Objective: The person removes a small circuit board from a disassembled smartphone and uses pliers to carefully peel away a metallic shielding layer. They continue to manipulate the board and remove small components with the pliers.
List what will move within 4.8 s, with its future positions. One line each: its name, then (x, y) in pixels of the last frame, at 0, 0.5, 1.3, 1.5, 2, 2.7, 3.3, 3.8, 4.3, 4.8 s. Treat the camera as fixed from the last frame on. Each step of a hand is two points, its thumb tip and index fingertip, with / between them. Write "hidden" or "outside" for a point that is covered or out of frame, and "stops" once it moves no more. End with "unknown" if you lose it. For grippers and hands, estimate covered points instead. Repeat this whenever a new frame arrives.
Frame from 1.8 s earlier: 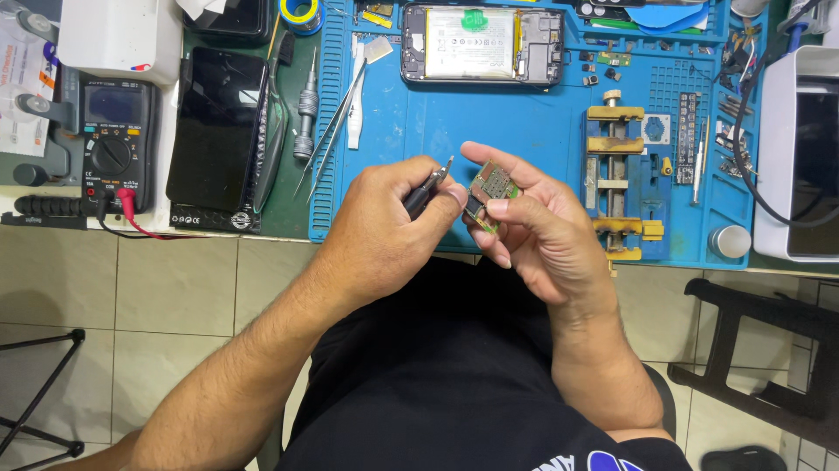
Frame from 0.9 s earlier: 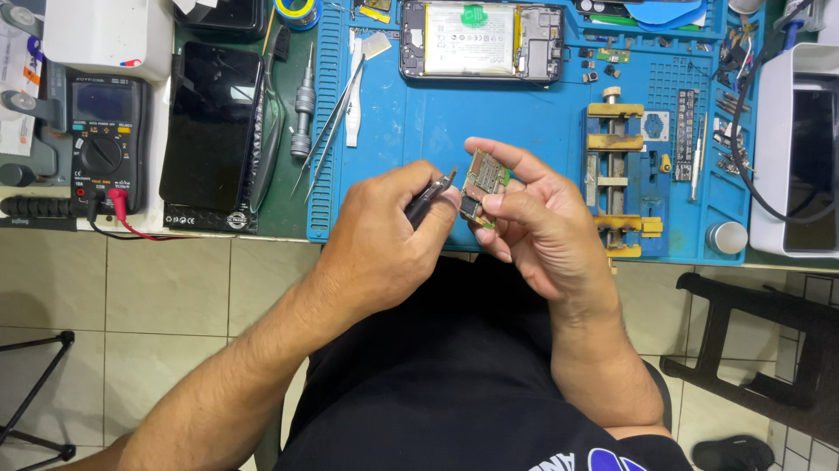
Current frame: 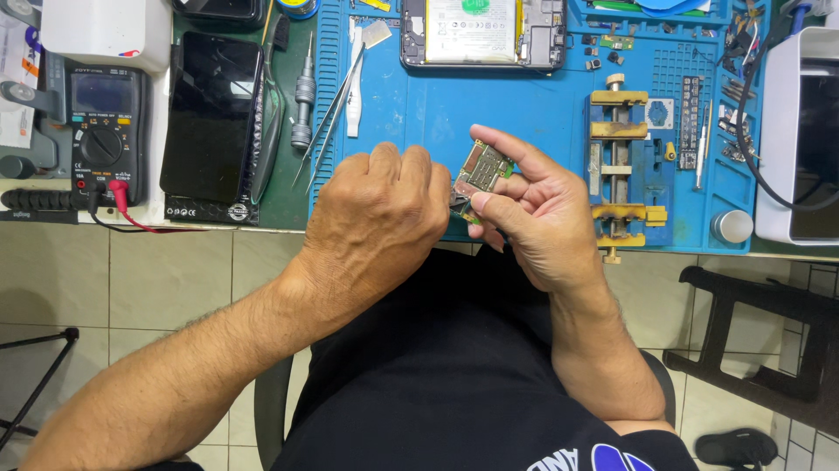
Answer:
small phone circuit board: (482, 178) (483, 180) (484, 191) (487, 192) (488, 193) (488, 192) (491, 189) (497, 186) (503, 185) (505, 189)
black-handled cutting pliers: (456, 201) (462, 205) (441, 204) (441, 203) (439, 193) (440, 194) (439, 190) (440, 175) (436, 189) (459, 193)
left hand: (415, 173)/(414, 204) (419, 173)/(417, 209) (424, 202)/(403, 207) (437, 203)/(404, 208) (444, 197)/(401, 214) (447, 200)/(402, 207) (442, 193)/(401, 209) (441, 185)/(412, 177) (436, 197)/(426, 183) (432, 185)/(418, 199)
right hand: (470, 196)/(477, 129) (472, 202)/(478, 133) (477, 211)/(487, 140) (478, 212)/(484, 138) (486, 207)/(474, 139) (485, 181)/(456, 183) (490, 178)/(465, 183) (501, 172)/(483, 184) (507, 166)/(474, 174) (502, 171)/(475, 178)

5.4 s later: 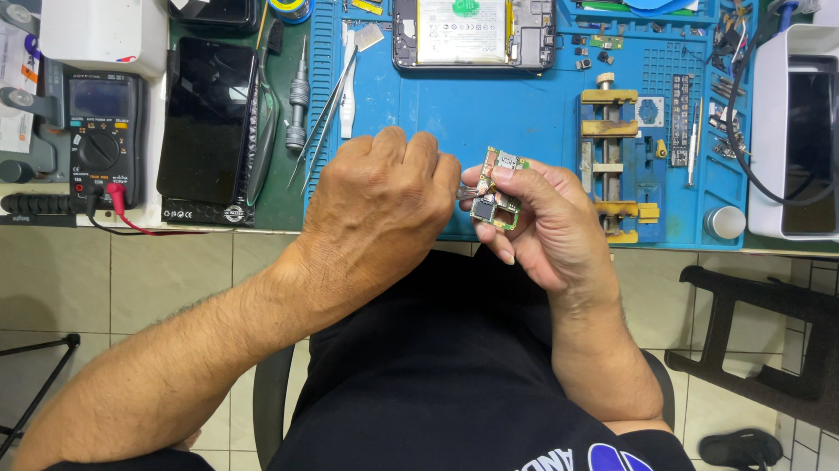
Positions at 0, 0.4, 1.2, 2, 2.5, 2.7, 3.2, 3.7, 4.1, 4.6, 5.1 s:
black-handled cutting pliers: (464, 194) (467, 194) (447, 201) (443, 178) (461, 194) (459, 188) (427, 195) (455, 222) (439, 246) (426, 297) (428, 291)
left hand: (411, 170)/(418, 198) (421, 159)/(422, 196) (406, 183)/(395, 200) (412, 172)/(397, 178) (413, 173)/(415, 195) (401, 168)/(404, 200) (409, 197)/(392, 204) (469, 217)/(448, 289) (445, 183)/(469, 280) (420, 281)/(441, 308) (429, 294)/(463, 313)

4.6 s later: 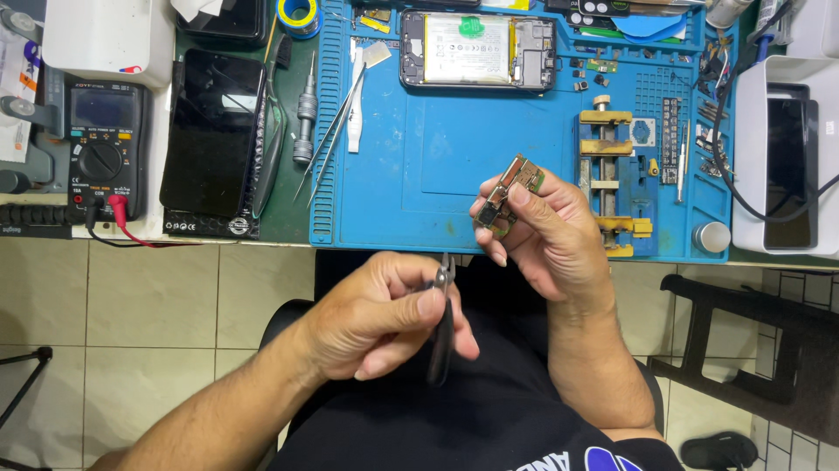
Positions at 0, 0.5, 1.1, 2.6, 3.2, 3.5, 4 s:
black-handled cutting pliers: (442, 314) (443, 308) (459, 252) (458, 244) (460, 237) (462, 227) (464, 228)
left hand: (438, 299)/(455, 325) (445, 312)/(476, 329) (452, 209)/(486, 280) (451, 204)/(479, 275) (448, 208)/(473, 275) (446, 208)/(471, 276) (443, 202)/(461, 279)
right hand: (512, 190)/(488, 190) (514, 194)/(489, 188) (506, 203)/(483, 196) (500, 208)/(480, 195) (495, 204)/(481, 193) (493, 206)/(479, 195) (489, 215)/(476, 199)

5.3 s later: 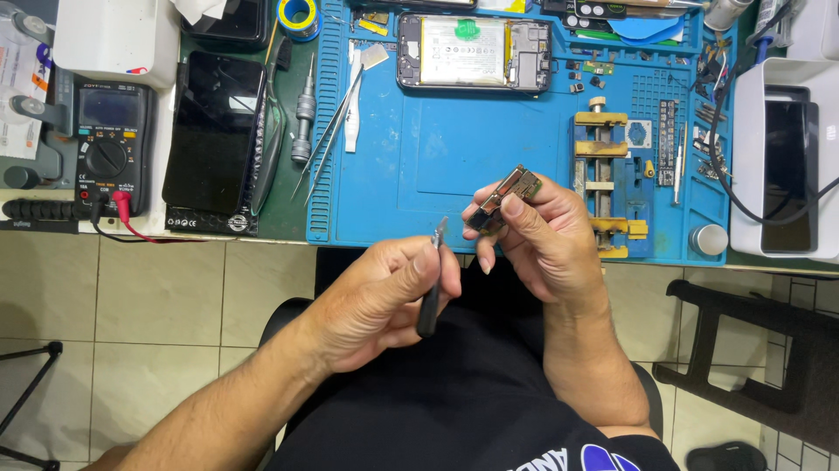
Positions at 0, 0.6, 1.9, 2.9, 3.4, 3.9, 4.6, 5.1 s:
black-handled cutting pliers: (431, 281) (414, 240) (461, 201) (452, 205) (456, 206) stops
left hand: (435, 252)/(457, 286) (454, 236)/(437, 245) (456, 209)/(423, 232) (462, 206)/(428, 221) stops
right hand: (506, 199)/(483, 195) (494, 201)/(492, 168) (472, 215)/(475, 186) (477, 209)/(473, 185) (484, 213)/(480, 183) (484, 213)/(483, 184) stops

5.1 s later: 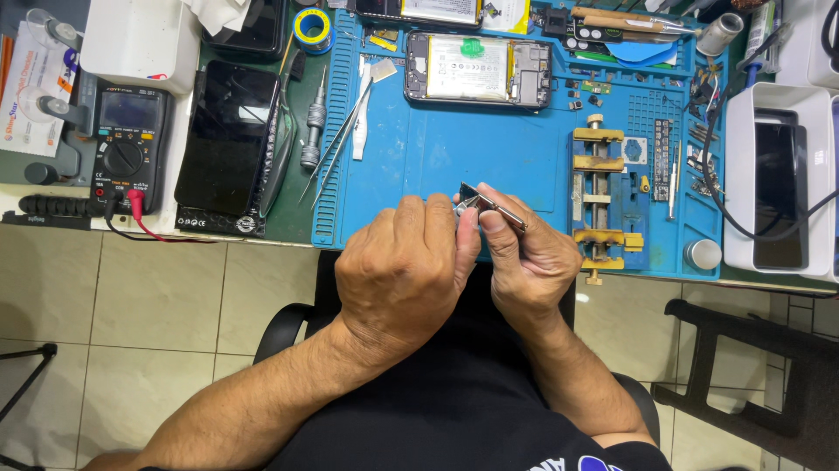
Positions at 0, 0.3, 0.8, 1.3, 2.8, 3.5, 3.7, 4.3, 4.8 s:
small phone circuit board: (494, 207) (496, 206) (499, 205) (512, 207) (495, 230) (493, 223) (493, 224) (485, 225) (485, 223)
black-handled cutting pliers: (461, 208) (464, 206) (468, 205) (451, 218) hidden hidden (471, 238) (463, 239) (459, 238)
left hand: (470, 209)/(437, 223) (475, 211)/(438, 213) (478, 207)/(440, 229) (473, 221)/(429, 217) (466, 231)/(430, 235) (470, 223)/(424, 238) (467, 223)/(425, 239) (450, 221)/(404, 239) (451, 222)/(436, 267)
right hand: (487, 214)/(488, 191) (492, 215)/(488, 195) (496, 214)/(495, 192) (511, 197)/(518, 165) (484, 206)/(466, 185) (491, 204)/(482, 209) (488, 206)/(480, 211) (477, 209)/(472, 214) (476, 207)/(470, 212)

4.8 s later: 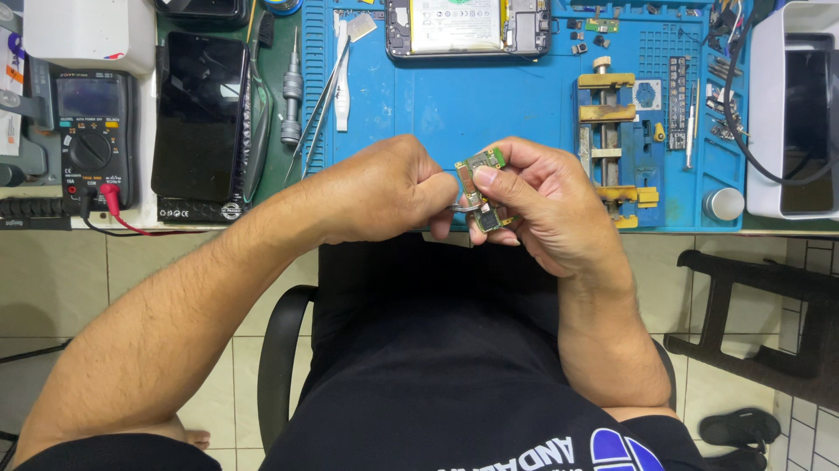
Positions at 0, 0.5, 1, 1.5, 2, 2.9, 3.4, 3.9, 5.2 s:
small phone circuit board: (486, 190) (488, 190) (500, 176) (499, 178) (497, 176) (490, 172) (490, 173) (495, 170) (482, 177)
black-handled cutting pliers: (459, 208) (436, 207) (471, 191) (476, 190) (470, 189) (462, 186) (461, 187) hidden hidden
left hand: (449, 191)/(436, 241) (460, 184)/(445, 245) (463, 174)/(424, 194) (472, 173)/(431, 193) (464, 168)/(424, 185) (455, 158)/(429, 210) (451, 159)/(430, 207) (466, 167)/(422, 187) (455, 166)/(422, 186)
right hand: (475, 172)/(470, 178) (476, 172)/(468, 180) (486, 152)/(484, 166) (485, 154)/(482, 166) (483, 153)/(481, 166) (474, 154)/(474, 162) (474, 156)/(473, 164) (482, 145)/(478, 159) (472, 157)/(462, 164)

